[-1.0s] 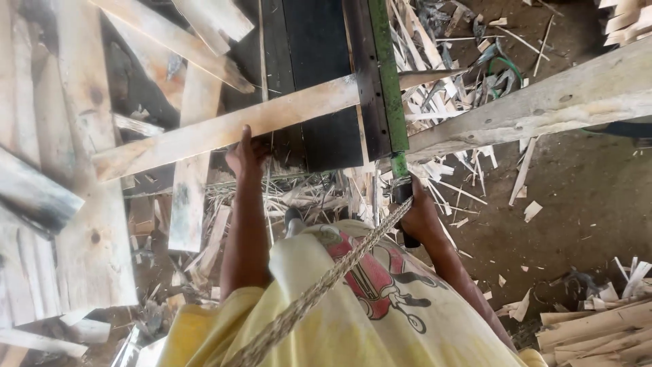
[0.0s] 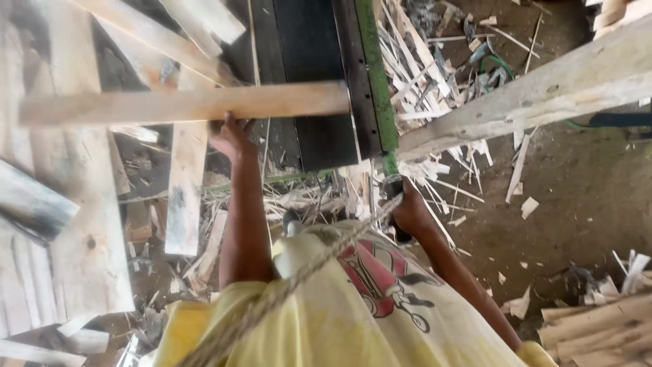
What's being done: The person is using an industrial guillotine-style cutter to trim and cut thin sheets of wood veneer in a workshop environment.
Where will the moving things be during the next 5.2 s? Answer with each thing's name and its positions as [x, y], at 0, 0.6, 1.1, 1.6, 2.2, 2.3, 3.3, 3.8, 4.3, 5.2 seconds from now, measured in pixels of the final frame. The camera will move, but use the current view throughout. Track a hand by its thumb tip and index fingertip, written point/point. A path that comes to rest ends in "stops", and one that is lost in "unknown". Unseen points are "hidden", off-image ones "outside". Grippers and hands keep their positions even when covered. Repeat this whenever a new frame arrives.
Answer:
long pale wood veneer strip: [185, 105] [319, 109] [336, 80] [346, 78] [347, 86] [341, 78] [357, 54] [356, 58] [354, 62] [359, 66]
green guillotine blade arm with black handle: [373, 76] [383, 69] [389, 70] [395, 71] [396, 73] [397, 73] [400, 76] [397, 77] [395, 83] [398, 94]
left hand: [226, 113]/[213, 109] [311, 193]/[311, 186] [345, 171]/[336, 157] [350, 174]/[335, 146] [345, 172]/[333, 142] [344, 163]/[331, 133] [351, 117]/[346, 92] [353, 126]/[350, 94] [353, 124]/[348, 95] [356, 129]/[351, 96]
right hand: [383, 198]/[389, 188] [395, 200]/[405, 182] [394, 200]/[406, 177] [398, 196]/[410, 171] [398, 196]/[409, 169] [398, 201]/[407, 173] [402, 197]/[414, 171] [402, 199]/[415, 172] [401, 200]/[413, 174] [393, 211]/[411, 189]

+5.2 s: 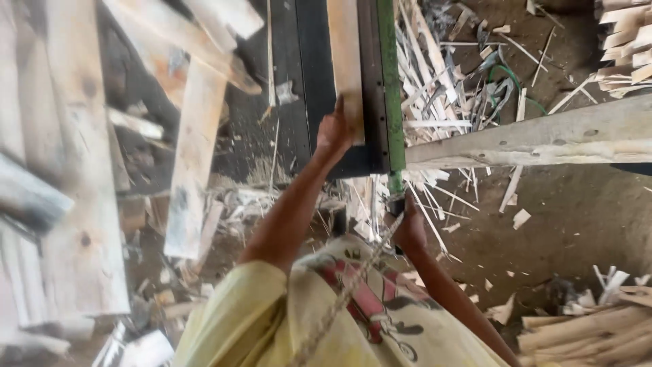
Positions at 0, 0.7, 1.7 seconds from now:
long pale wood veneer strip: [345, 59] [269, 118] outside
green guillotine blade arm with black handle: [388, 90] [347, 86] [413, 181]
left hand: [344, 128]/[337, 93] [290, 237]/[293, 229] outside
right hand: [387, 215]/[404, 190] [373, 210]/[381, 196] [269, 304]/[262, 291]

